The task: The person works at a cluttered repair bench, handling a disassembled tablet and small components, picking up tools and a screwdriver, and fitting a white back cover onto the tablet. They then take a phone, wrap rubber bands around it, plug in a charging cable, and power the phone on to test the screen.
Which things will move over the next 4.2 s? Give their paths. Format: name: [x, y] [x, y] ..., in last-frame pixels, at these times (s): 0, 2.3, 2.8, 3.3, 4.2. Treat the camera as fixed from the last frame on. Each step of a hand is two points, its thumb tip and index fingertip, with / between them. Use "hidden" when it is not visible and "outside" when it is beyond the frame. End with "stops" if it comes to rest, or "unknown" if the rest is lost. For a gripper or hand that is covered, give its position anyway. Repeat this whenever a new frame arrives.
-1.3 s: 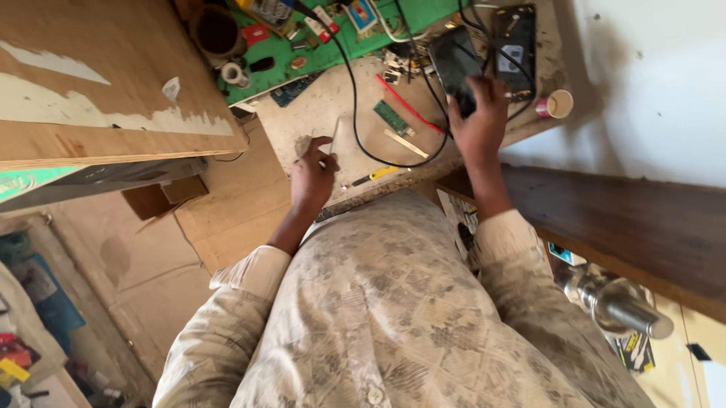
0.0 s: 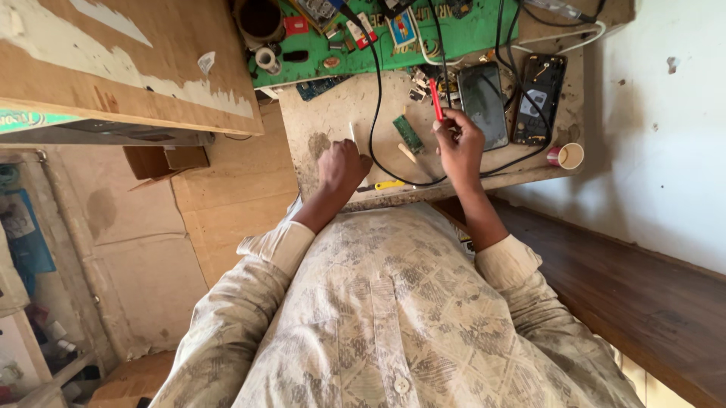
left hand: [366, 156]/[353, 158] [361, 208]/[364, 200] [329, 208]/[332, 203] [165, 258]/[174, 252] outside

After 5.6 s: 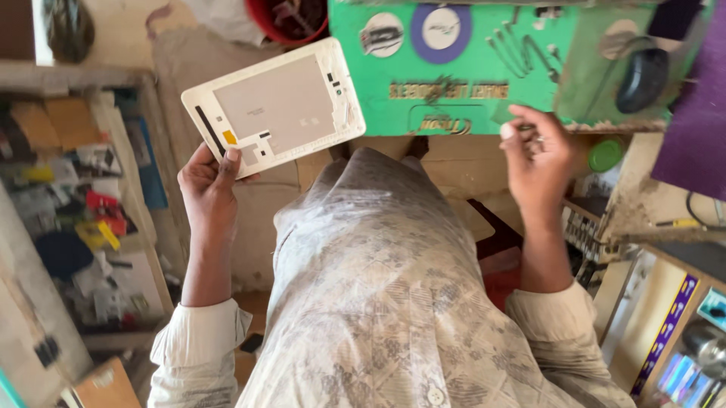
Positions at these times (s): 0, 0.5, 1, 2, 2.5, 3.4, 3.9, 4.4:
white tablet back cover: [273, 108] [313, 231] [386, 254] [518, 158] [523, 101] [543, 95] [404, 129] [298, 142]
left hand: [234, 147]/[241, 139] [295, 275]/[298, 266] [360, 291]/[360, 279] [453, 175]/[453, 168] [450, 117]/[452, 116] [476, 126]/[467, 117] [335, 168]/[340, 153] [260, 203]/[260, 193]
right hand: [503, 128]/[512, 107] [510, 172]/[510, 159] [525, 218]/[524, 207] [590, 153]/[562, 158] [566, 130]/[569, 115] [584, 105]/[590, 90] [503, 139]/[499, 123] [443, 96]/[491, 27]

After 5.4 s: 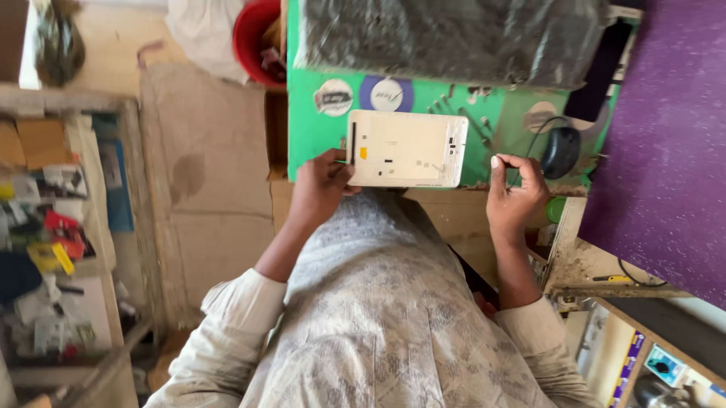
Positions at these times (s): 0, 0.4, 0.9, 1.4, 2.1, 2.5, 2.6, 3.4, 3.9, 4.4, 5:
white tablet back cover: [406, 150] [427, 146] [427, 146] [427, 146] [427, 146] [427, 146] [427, 146] [427, 146] [427, 146] [427, 146] hidden
plastic-wrapped keyboard: [448, 41] [448, 41] [450, 28] [427, 118] [430, 43] [436, 45] [436, 45] [436, 45] [436, 45] [436, 45] hidden
black computer mouse: [560, 152] [582, 101] [551, 150] hidden hidden [564, 151] [562, 154] [589, 168] [589, 168] hidden hidden
small green circuit board: [655, 254] [655, 254] [655, 254] [655, 254] [655, 254] [655, 254] [655, 254] [655, 254] [658, 250] outside hidden
left hand: [351, 166]/[353, 160] [336, 114]/[332, 104] [320, 48]/[296, 21] [273, 138]/[274, 131] [297, 67]/[290, 47] [297, 89]/[295, 64] [312, 107]/[316, 87] [527, 336]/[535, 333] [569, 356]/[575, 350] [574, 328]/[577, 321] [635, 322]/[635, 315]
right hand: [497, 158]/[503, 160] [561, 87]/[587, 76] [576, 21]/[594, 8] [574, 123]/[583, 96] [574, 49]/[596, 33] [534, 156]/[579, 137] [550, 168]/[596, 151] [611, 323]/[621, 318] [655, 257]/[677, 257] outside [717, 255]/outside

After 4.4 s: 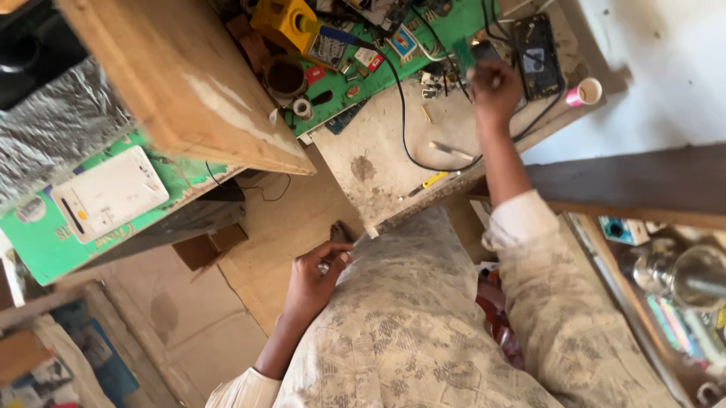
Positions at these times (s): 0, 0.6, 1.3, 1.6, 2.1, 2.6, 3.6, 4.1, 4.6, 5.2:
black smartphone: [485, 57] [494, 69] [552, 82] [550, 108] [448, 162] [426, 188] [429, 185] [440, 161] [430, 170] [420, 167]
left hand: [346, 257]/[349, 248] [416, 212]/[417, 205] [416, 207]/[418, 201] [434, 200]/[436, 192] [437, 178]/[432, 174] [410, 193]/[412, 194] [415, 193]/[413, 189] [427, 170]/[423, 165] [414, 180]/[411, 174] [406, 178]/[404, 170]
right hand: [472, 65]/[480, 60] [496, 92]/[508, 72] [573, 86]/[538, 99] [566, 122]/[529, 119] [477, 168]/[484, 135] [568, 90]/[577, 74] [569, 76]/[562, 72] [552, 93]/[554, 81] [557, 76]/[554, 67] [592, 50]/[589, 38]

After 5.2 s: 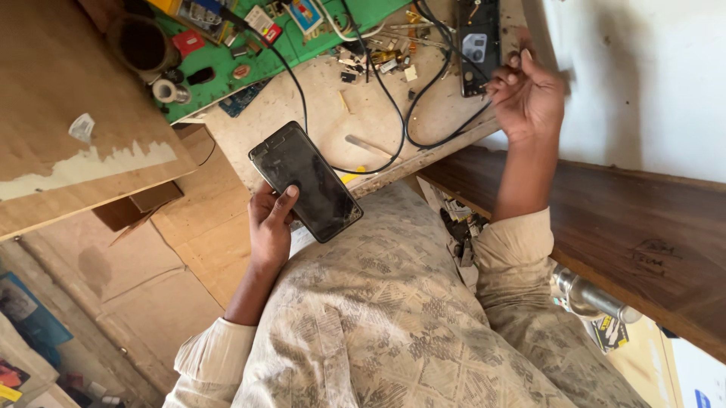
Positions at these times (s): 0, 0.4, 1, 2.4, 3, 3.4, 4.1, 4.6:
black smartphone: [305, 181] [310, 180] [317, 174] [437, 73] [444, 72] stops
yellow-handled knife: [352, 175] [352, 175] [352, 175] [352, 175] [352, 175] [341, 181] [356, 199] [339, 179]
flat metal tweezers: [370, 146] [370, 146] [370, 146] [370, 146] [361, 140] [370, 113] [343, 182] [338, 178]
left hand: [295, 188]/[298, 176] [301, 183]/[304, 168] [310, 180]/[311, 166] [315, 211]/[316, 202] [341, 186]/[337, 184] [333, 186]/[328, 186] [354, 216]/[340, 184] [331, 178]/[341, 171]
right hand: [524, 52]/[524, 36] [534, 48]/[531, 38] [523, 54]/[525, 41] [414, 100]/[461, 57] [369, 142]/[371, 137] [371, 116]/[374, 110] [342, 188]/[343, 184] [344, 197]/[336, 180]

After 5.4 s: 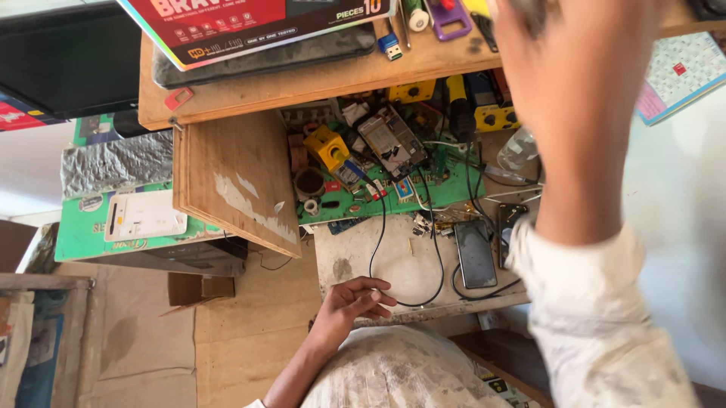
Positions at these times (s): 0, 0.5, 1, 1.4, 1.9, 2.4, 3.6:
disassembled device frame: [391, 142] [391, 142] [391, 142] [391, 142] [382, 149] [374, 156] [369, 157]
left hand: [376, 293]/[388, 287] [370, 290]/[380, 284] [371, 296]/[379, 288] [362, 314]/[368, 307] [341, 330]/[346, 322] [330, 334]/[336, 327] [338, 335]/[341, 328]

